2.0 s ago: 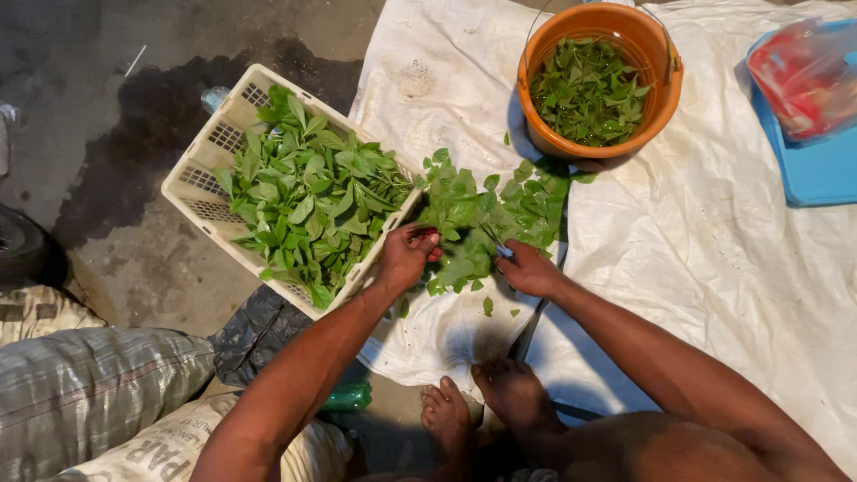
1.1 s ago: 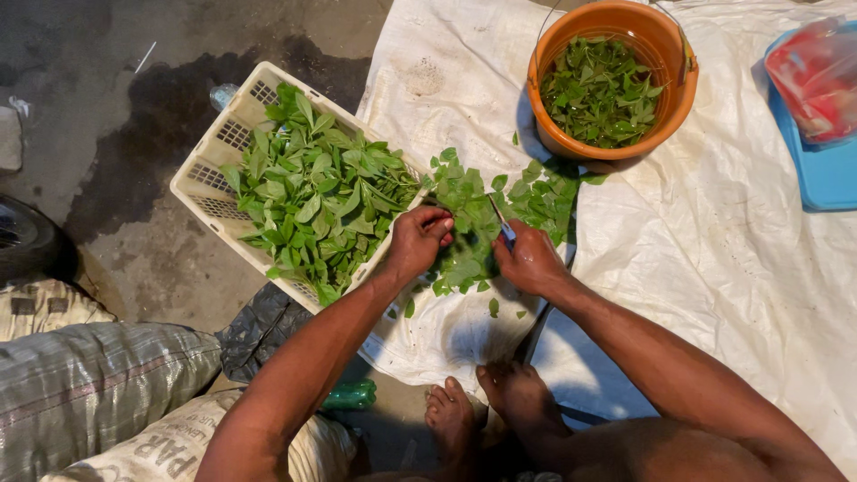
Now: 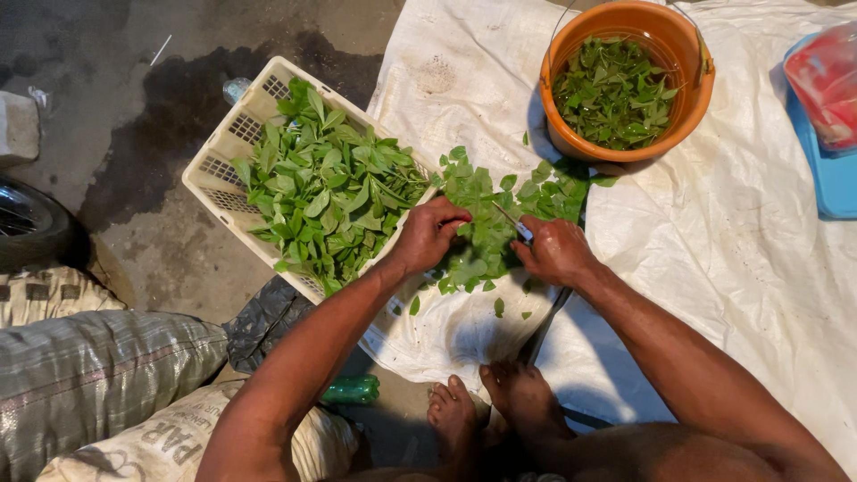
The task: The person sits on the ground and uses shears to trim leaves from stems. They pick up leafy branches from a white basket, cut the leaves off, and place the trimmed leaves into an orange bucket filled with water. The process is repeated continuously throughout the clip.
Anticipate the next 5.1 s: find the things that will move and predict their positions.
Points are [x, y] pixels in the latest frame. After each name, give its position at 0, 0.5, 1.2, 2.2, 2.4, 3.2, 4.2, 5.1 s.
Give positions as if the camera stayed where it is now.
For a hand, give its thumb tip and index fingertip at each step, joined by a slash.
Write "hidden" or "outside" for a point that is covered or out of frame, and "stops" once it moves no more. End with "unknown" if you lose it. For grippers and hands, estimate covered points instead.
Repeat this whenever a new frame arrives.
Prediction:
blue-handled shears: [520, 228] [510, 223] [489, 219] [570, 163] [561, 167] [476, 210] [481, 204] [502, 198]
leafy green sprig: [485, 228] [488, 233] [464, 225] hidden hidden hidden hidden hidden
leafy green sprig: hidden hidden hidden hidden hidden [382, 169] [464, 203] [468, 208]
left hand: [458, 226]/[466, 218] [467, 231]/[473, 226] [466, 245]/[471, 244] [296, 194]/[300, 184] [287, 204]/[293, 196] [365, 182]/[365, 172] [450, 211]/[448, 204] [450, 222]/[447, 218]
right hand: [513, 246]/[526, 235] [498, 246]/[505, 235] [462, 238]/[471, 232] [541, 162]/[545, 156] [529, 169]/[534, 164] [458, 231]/[462, 218] [471, 225]/[474, 199] [487, 217]/[492, 197]

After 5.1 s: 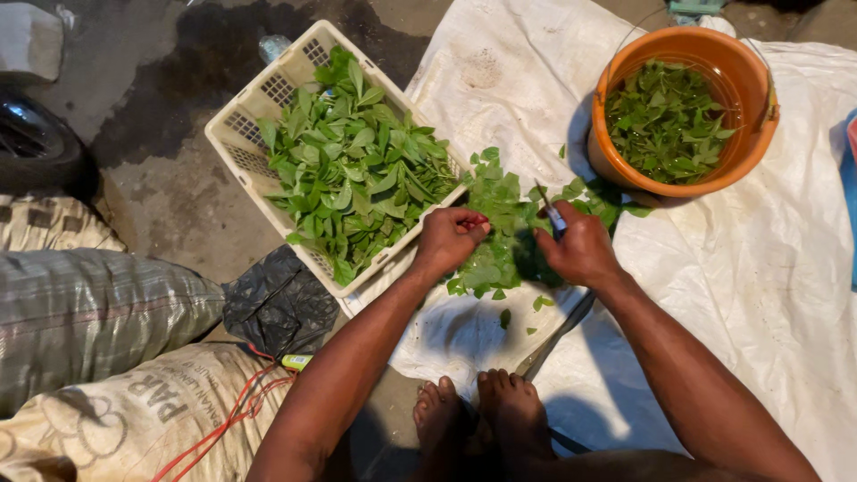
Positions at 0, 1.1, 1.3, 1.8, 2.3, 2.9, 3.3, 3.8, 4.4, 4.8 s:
blue-handled shears: [553, 216] [609, 161] [590, 176] [554, 166] [544, 191] [558, 209] [557, 206] [558, 203] [555, 207] [610, 151]
leafy green sprig: hidden hidden [343, 172] [425, 125] [502, 167] [505, 196] [507, 213] [511, 209] [524, 216] [581, 143]
left hand: [488, 229]/[485, 224] [324, 180]/[332, 171] [335, 185]/[336, 179] [406, 158]/[408, 143] [488, 199]/[489, 198] [492, 220]/[490, 214] [490, 225]/[485, 222] [490, 212]/[491, 209] [506, 220]/[505, 216] [477, 197]/[477, 184]
right hand: [533, 233]/[542, 213] [583, 174]/[594, 156] [571, 193]/[578, 178] [543, 193]/[546, 172] [549, 212]/[556, 192] [564, 229]/[558, 204] [585, 218]/[576, 197] [556, 229]/[566, 217] [524, 226]/[531, 217] [574, 160]/[578, 164]

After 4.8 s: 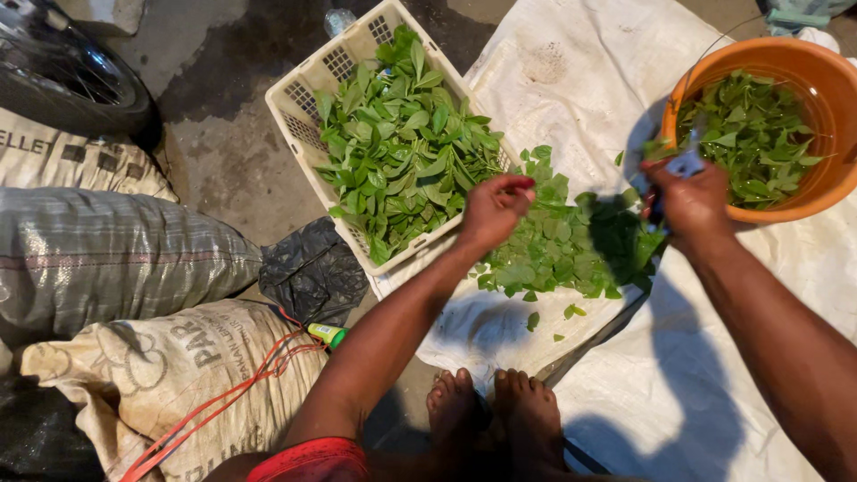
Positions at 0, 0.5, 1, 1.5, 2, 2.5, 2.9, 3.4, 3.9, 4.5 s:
blue-handled shears: [687, 162] [736, 165] [694, 163] [634, 170] [554, 145] [513, 137] [554, 134] [592, 174] [580, 216] [603, 209]
leafy green sprig: hidden hidden [369, 131] [455, 141] [496, 155] [450, 157] [519, 127] [553, 150] [574, 184] [567, 206]
left hand: [534, 193]/[535, 181] [352, 150]/[330, 118] [362, 124]/[354, 119] [442, 159]/[447, 136] [485, 156]/[498, 149] [421, 157]/[423, 150] [452, 149]/[435, 120] [551, 167]/[550, 163] [550, 187]/[551, 175] [546, 201]/[540, 197]
right hand: [645, 168]/[649, 173] [689, 166]/[706, 160] [652, 171]/[661, 165] [605, 182]/[604, 179] [526, 162]/[532, 159] [486, 151]/[490, 154] [526, 144]/[523, 143] [560, 182]/[558, 178] [567, 234]/[574, 217] [598, 223]/[603, 189]

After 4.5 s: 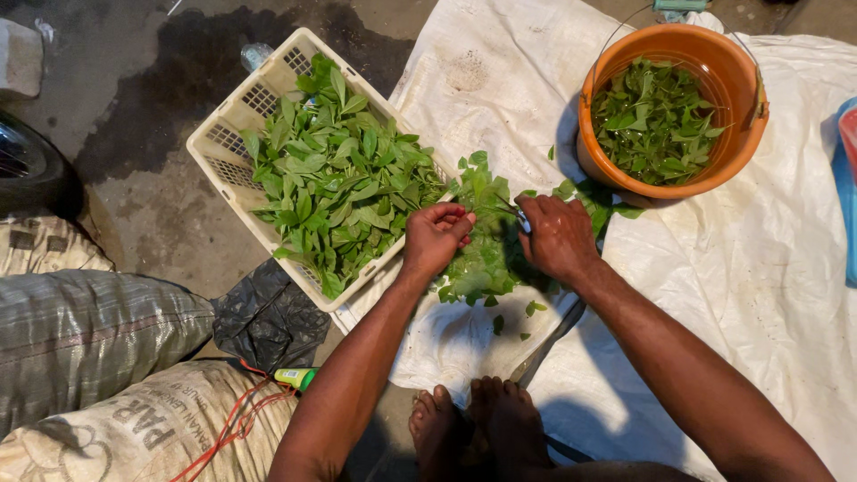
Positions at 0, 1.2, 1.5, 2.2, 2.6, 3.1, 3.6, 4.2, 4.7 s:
blue-handled shears: [522, 220] [536, 224] [595, 171] [588, 189] [540, 217] [515, 244] [522, 246] [528, 240] [525, 246]
leafy green sprig: [493, 218] [506, 231] [561, 174] hidden hidden hidden hidden hidden hidden
leafy green sprig: hidden hidden hidden [392, 205] [400, 205] [478, 207] [497, 219] [489, 231] [502, 237]
left hand: [472, 217]/[467, 214] [492, 250]/[492, 242] [468, 233]/[462, 224] [405, 209]/[396, 212] [423, 218]/[397, 205] [455, 228]/[458, 216] [471, 234]/[472, 225] [466, 241]/[472, 229] [485, 260]/[489, 252]
right hand: [521, 233]/[518, 201] [506, 241]/[510, 230] [562, 175]/[568, 176] [554, 190]/[565, 176] [513, 232]/[524, 213] [506, 264]/[519, 245] [513, 261]/[524, 250] [535, 258]/[535, 243] [528, 261]/[523, 242]

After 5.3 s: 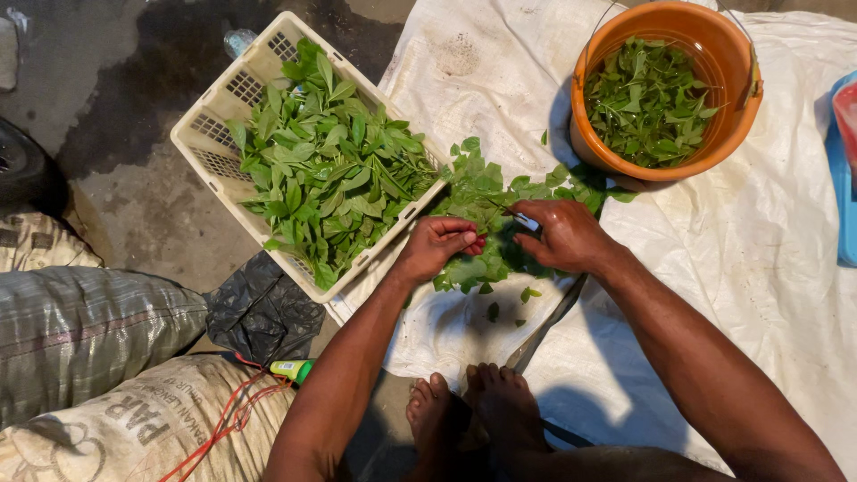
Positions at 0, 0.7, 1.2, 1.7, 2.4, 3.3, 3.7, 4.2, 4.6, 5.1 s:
blue-handled shears: [525, 221] [616, 152] [619, 168] [585, 184] [556, 202] [524, 218] [512, 225] [505, 238] [515, 238] [522, 240]
leafy green sprig: [495, 225] [562, 148] hidden hidden hidden hidden hidden hidden hidden hidden
leafy green sprig: hidden hidden hidden [351, 150] [358, 195] stops
leafy green sprig: hidden hidden hidden hidden hidden hidden [361, 230] [455, 202] [482, 219] [496, 233]
left hand: [471, 236]/[478, 231] [429, 197]/[429, 185] [352, 181]/[349, 165] [338, 165]/[327, 167] [326, 185]/[328, 189] [363, 244]/[339, 255] [353, 229]/[342, 239] [433, 220]/[439, 213] [465, 234]/[471, 221] [475, 243]/[481, 236]
right hand: [519, 241]/[512, 212] [586, 146]/[586, 147] [586, 158]/[590, 158] [555, 181]/[554, 178] [529, 206]/[529, 205] [499, 228]/[499, 225] [489, 238]/[489, 234] [495, 259]/[499, 238] [516, 258]/[520, 239] [529, 259]/[521, 236]

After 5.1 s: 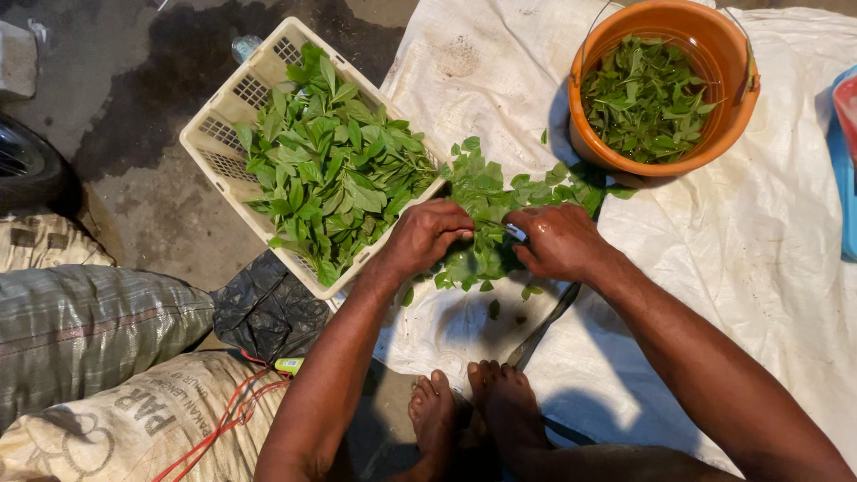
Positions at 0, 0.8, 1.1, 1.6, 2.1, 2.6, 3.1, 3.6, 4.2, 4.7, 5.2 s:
blue-handled shears: [513, 230] [530, 225] [519, 231] [525, 216] [623, 160] [588, 171] [573, 189] [526, 203] [547, 204] [552, 202] [545, 214]
leafy green sprig: hidden hidden hidden hidden hidden [383, 115] [402, 124] [467, 161] [492, 193] [500, 206] [508, 216]
left hand: [467, 233]/[473, 226] [469, 236]/[469, 237] [474, 239]/[478, 236] [477, 236]/[483, 232] [352, 120]/[359, 108] [367, 110]/[380, 104] [376, 125]/[372, 117] [442, 178]/[443, 173] [468, 202]/[466, 194] [475, 208]/[476, 199] [482, 216]/[485, 207]
right hand: [520, 248]/[512, 226] [527, 243]/[527, 222] [521, 251]/[512, 224] [501, 235]/[508, 233] [628, 129]/[608, 140] [566, 171]/[559, 172] [550, 190]/[546, 191] [514, 221]/[522, 206] [544, 215]/[550, 199] [543, 217]/[550, 203] [548, 228]/[551, 216]

